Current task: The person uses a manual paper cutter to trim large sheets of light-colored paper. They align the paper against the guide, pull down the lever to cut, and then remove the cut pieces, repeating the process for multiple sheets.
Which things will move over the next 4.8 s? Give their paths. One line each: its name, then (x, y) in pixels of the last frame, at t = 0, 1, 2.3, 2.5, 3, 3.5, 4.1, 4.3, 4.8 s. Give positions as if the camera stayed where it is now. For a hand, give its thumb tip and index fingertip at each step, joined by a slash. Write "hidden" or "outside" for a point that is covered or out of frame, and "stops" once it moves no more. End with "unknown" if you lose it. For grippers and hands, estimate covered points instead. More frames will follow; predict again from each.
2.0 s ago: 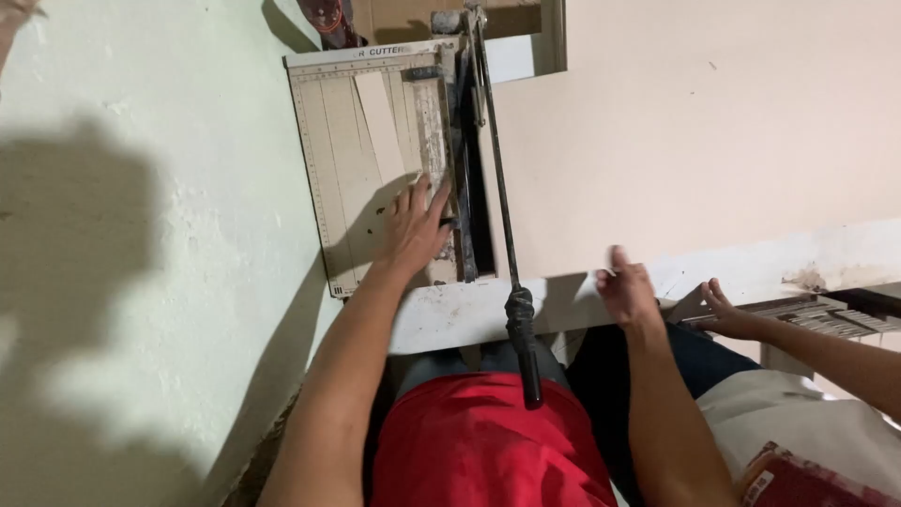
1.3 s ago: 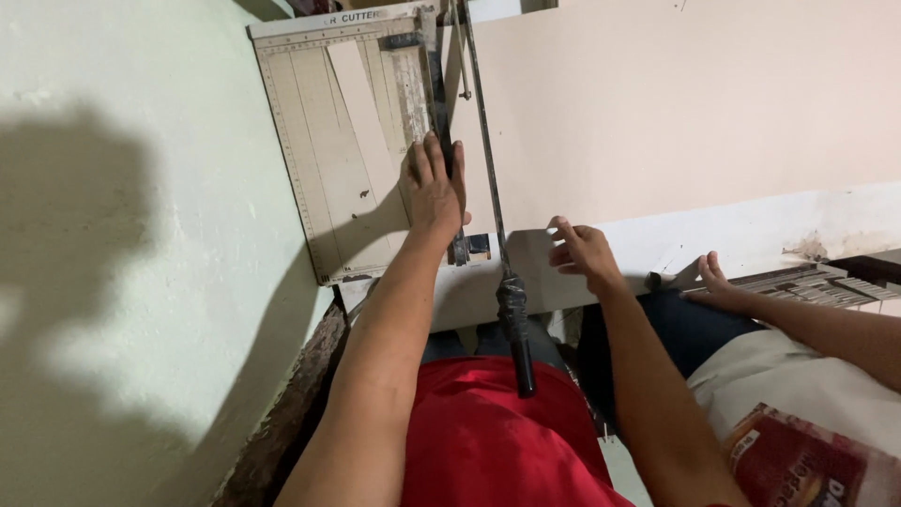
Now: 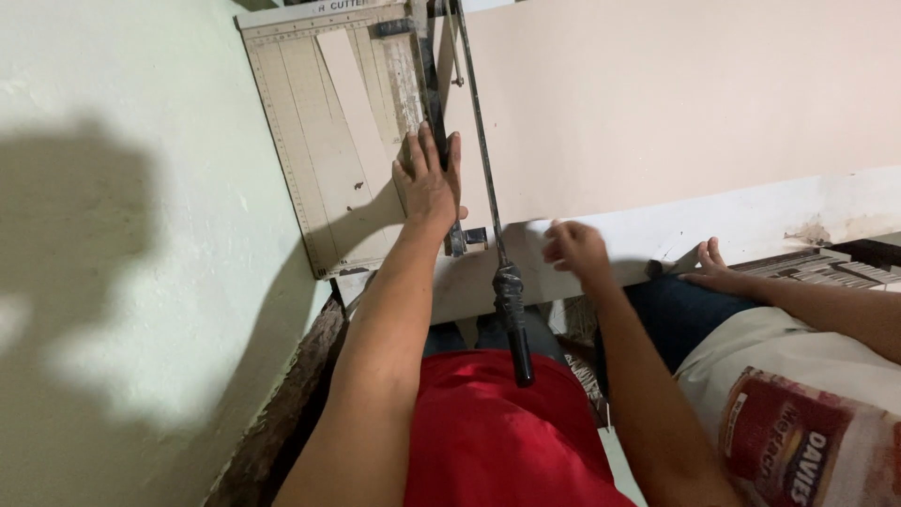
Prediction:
large beige paper sheet: (676, 101) (676, 101) (731, 93) (736, 94) (709, 107) (706, 113) (723, 106) stops
paper cutter lever with black handle: (493, 204) (479, 163) (486, 197) (486, 197) (486, 197) (486, 197) (491, 181) (484, 176) (492, 181)
narrow beige paper strip: hidden hidden (391, 133) (355, 129) stops
left hand: (461, 216)/(454, 136) (464, 212)/(457, 137) (429, 228)/(420, 240) (385, 234)/(394, 226) (467, 196)/(455, 141) (467, 207)/(456, 134) (465, 209)/(454, 134) (465, 209)/(453, 137) (479, 209)/(461, 137)
right hand: (552, 221)/(548, 236) (489, 299)/(502, 255) (609, 214)/(617, 223) (634, 208)/(628, 220) (586, 217)/(582, 219) (585, 214)/(579, 218) (474, 337)/(515, 266) (495, 327)/(514, 265) (490, 332)/(526, 269)

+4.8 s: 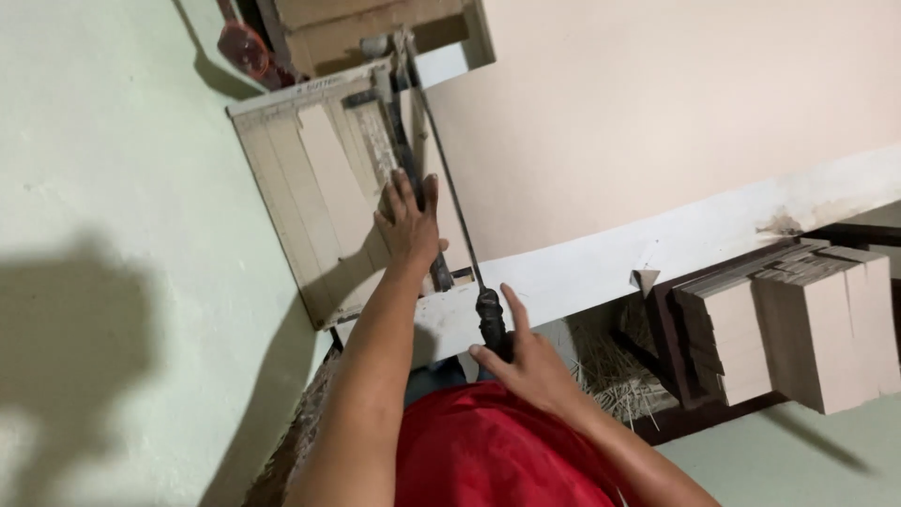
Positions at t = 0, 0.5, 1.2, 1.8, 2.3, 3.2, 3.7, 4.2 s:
large beige paper sheet: (662, 124) (662, 124) (687, 124) (654, 131) (638, 117) (649, 114) stops
paper cutter lever with black handle: (459, 211) (461, 227) (463, 230) (463, 230) (463, 230) (450, 189) (447, 191) (464, 229)
narrow beige paper strip: (431, 172) (403, 185) (345, 184) (339, 178) stops
narrow beige paper strip: hidden hidden hidden hidden hidden (430, 168) (426, 165) (383, 179)
left hand: (457, 240)/(432, 178) (453, 257)/(442, 262) (392, 234)/(346, 206) (384, 237)/(360, 206) (451, 241)/(429, 181) (446, 247)/(426, 186) (447, 246)/(425, 185) (446, 265)/(443, 274)
right hand: (474, 350)/(503, 287) (493, 352)/(498, 297) (569, 240)/(583, 244) (553, 240)/(551, 254) (535, 227)/(529, 238) (488, 330)/(491, 283) (483, 334)/(489, 281) (555, 250)/(556, 252)

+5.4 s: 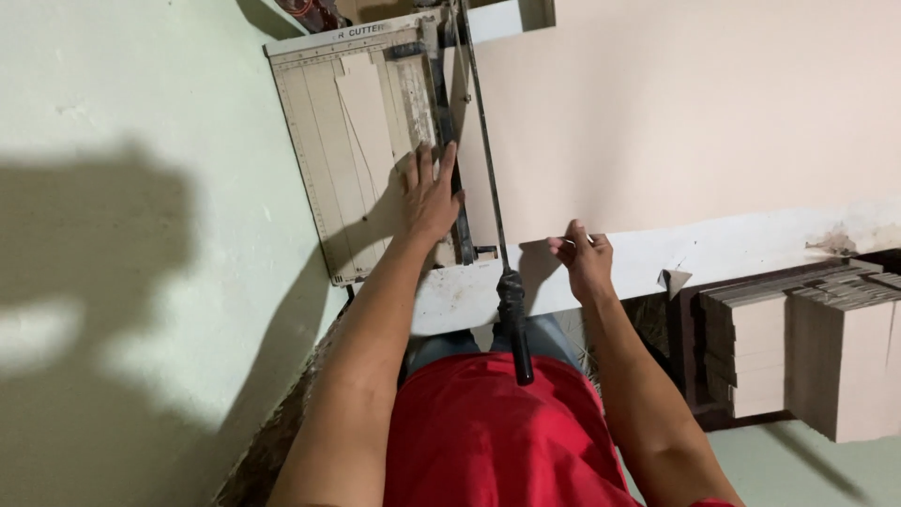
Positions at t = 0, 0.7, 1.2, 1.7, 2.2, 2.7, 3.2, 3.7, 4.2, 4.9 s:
large beige paper sheet: (676, 124) (698, 114) (698, 114) (698, 114) (712, 122) (684, 114) (701, 111) (701, 111) (711, 123) (684, 108)
paper cutter lever with black handle: (496, 208) (496, 208) (488, 164) (499, 207) (499, 207) (499, 207) (487, 164) (499, 204) stops
narrow beige paper strip: hidden hidden (469, 137) (469, 149) (370, 151) (369, 158) (369, 158) (369, 158) hidden hidden
narrow beige paper strip: hidden hidden hidden hidden hidden hidden (469, 139) (471, 142) (371, 144) (365, 155)
left hand: (462, 190)/(452, 144) (474, 222)/(463, 152) (473, 222)/(464, 153) (465, 204)/(482, 196) (424, 232)/(419, 226) (474, 222)/(460, 161) (474, 222)/(464, 158) (490, 227)/(488, 219) (428, 227)/(431, 218) (468, 211)/(450, 167)
right hand: (577, 224)/(572, 231) (543, 240)/(539, 253) (500, 302)/(510, 258) (544, 283)/(530, 266) (620, 217)/(615, 238) (559, 226)/(551, 243) (499, 304)/(510, 259) (532, 280)/(529, 258) (610, 221)/(605, 233) (505, 270)/(517, 245)

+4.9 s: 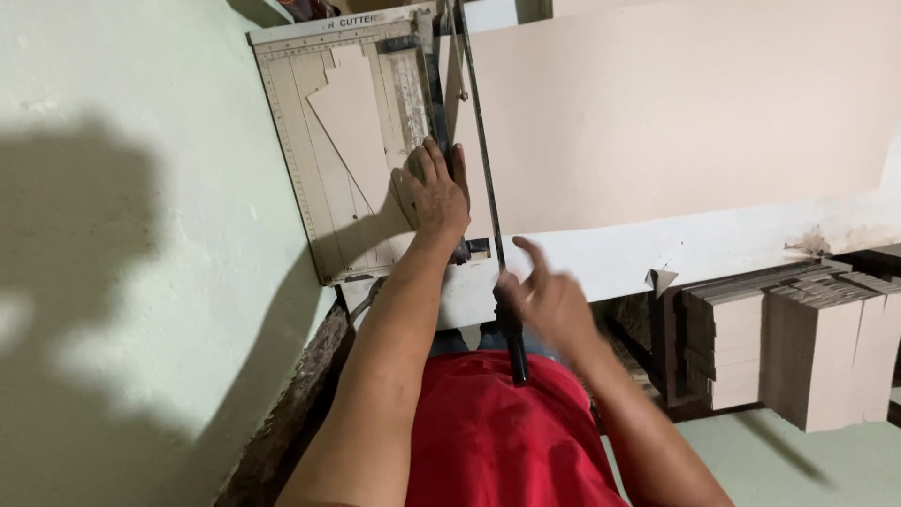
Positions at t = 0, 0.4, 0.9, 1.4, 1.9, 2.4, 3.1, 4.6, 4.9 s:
large beige paper sheet: (669, 115) (669, 115) (669, 115) (689, 131) (660, 122) (669, 120) (669, 120) (679, 123) (642, 144)
paper cutter lever with black handle: (493, 206) (478, 161) (493, 205) (493, 205) (493, 205) (480, 171) (483, 176) (492, 212) (492, 212)
narrow beige paper strip: hidden (460, 135) (463, 138) (366, 137) (363, 132) (363, 132) (363, 132) hidden hidden
narrow beige paper strip: hidden hidden hidden hidden hidden (458, 137) (456, 134) (366, 131) (363, 127)
left hand: (459, 212)/(441, 167) (461, 215)/(455, 151) (477, 226)/(478, 221) (406, 225)/(413, 212) (466, 222)/(457, 156) (465, 222)/(458, 157) (467, 221)/(461, 155) (402, 236)/(391, 201) (440, 220)/(425, 176)
right hand: (499, 274)/(510, 248) (491, 296)/(498, 255) (553, 258)/(531, 261) (606, 228)/(603, 249) (556, 223)/(552, 240) (485, 305)/(502, 268) (486, 304)/(502, 266) (620, 214)/(610, 224) (570, 235)/(564, 247)

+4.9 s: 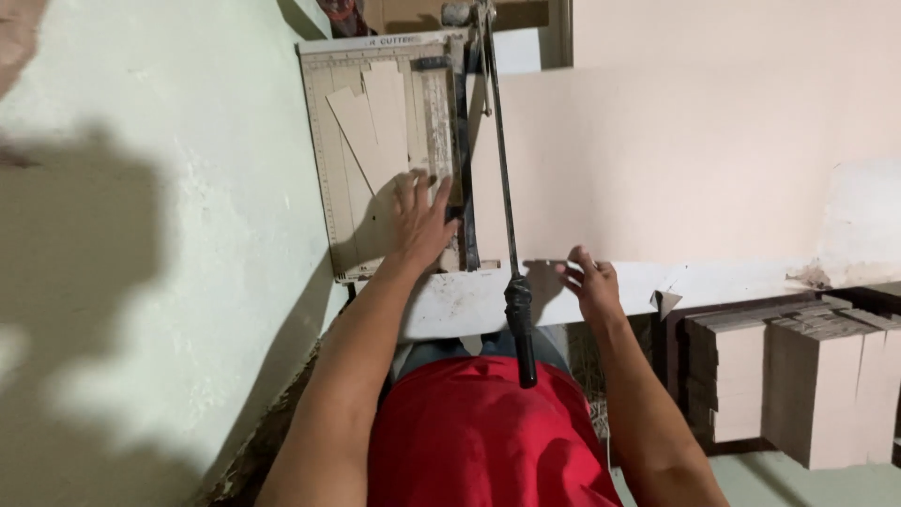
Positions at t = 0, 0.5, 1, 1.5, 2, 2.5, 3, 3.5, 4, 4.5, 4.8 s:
large beige paper sheet: (650, 163) (659, 144) (659, 144) (659, 144) (659, 144) (640, 155) (650, 143) (650, 143) (650, 143) (636, 154) (639, 148)
paper cutter lever with black handle: (508, 211) (508, 211) (494, 175) (505, 186) (505, 212) (505, 212) (507, 199) (503, 186) (506, 213) stops
narrow beige paper strip: hidden hidden (478, 146) (485, 147) (407, 150) (390, 127) (390, 127) (390, 127) hidden hidden hidden
narrow beige paper strip: hidden hidden hidden hidden hidden hidden hidden (484, 145) (417, 157) (393, 130) (393, 130)
left hand: (457, 219)/(447, 176) (476, 231)/(473, 168) (473, 230)/(477, 166) (480, 232)/(482, 164) (445, 259)/(445, 257) (472, 211)/(467, 167) (475, 226)/(470, 166) (479, 226)/(479, 160) (453, 254)/(450, 255) (480, 218)/(474, 168) (475, 223)/(464, 166)
right hand: (579, 244)/(573, 256) (530, 250)/(531, 252) (497, 309)/(512, 268) (494, 320)/(521, 271) (609, 235)/(624, 251) (576, 240)/(567, 249) (502, 295)/(527, 253) (495, 314)/(521, 263) (599, 229)/(589, 243) (560, 235)/(551, 249) (538, 253)/(533, 269)

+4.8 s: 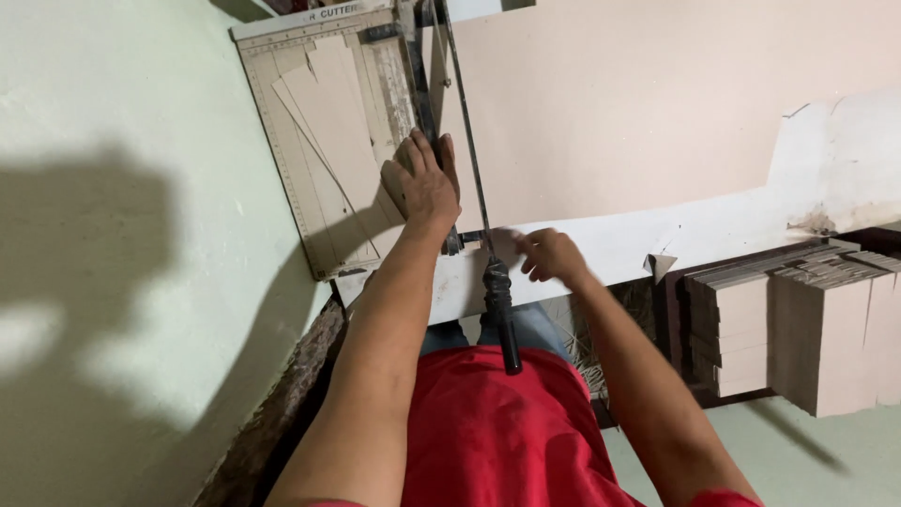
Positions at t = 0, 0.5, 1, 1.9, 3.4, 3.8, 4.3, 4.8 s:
large beige paper sheet: (612, 110) (612, 110) (612, 110) (591, 112) (612, 103) (594, 107) stops
paper cutter lever with black handle: (480, 197) (471, 154) (480, 193) (480, 193) (480, 193) (480, 193) (480, 193) (475, 157)
narrow beige paper strip: hidden (450, 129) (447, 130) (344, 119) hidden hidden hidden hidden
left hand: (452, 207)/(433, 147) (451, 207)/(444, 140) (449, 183)/(460, 179) (460, 208)/(443, 139) (399, 237)/(400, 240) (435, 193)/(426, 157) (455, 203)/(438, 141) (466, 203)/(443, 134)
right hand: (518, 233)/(516, 250) (484, 292)/(498, 248) (528, 260)/(518, 251) (528, 216)/(521, 233) (593, 192)/(579, 210) (542, 206)/(534, 219) (504, 239)/(505, 238) (481, 291)/(497, 246)

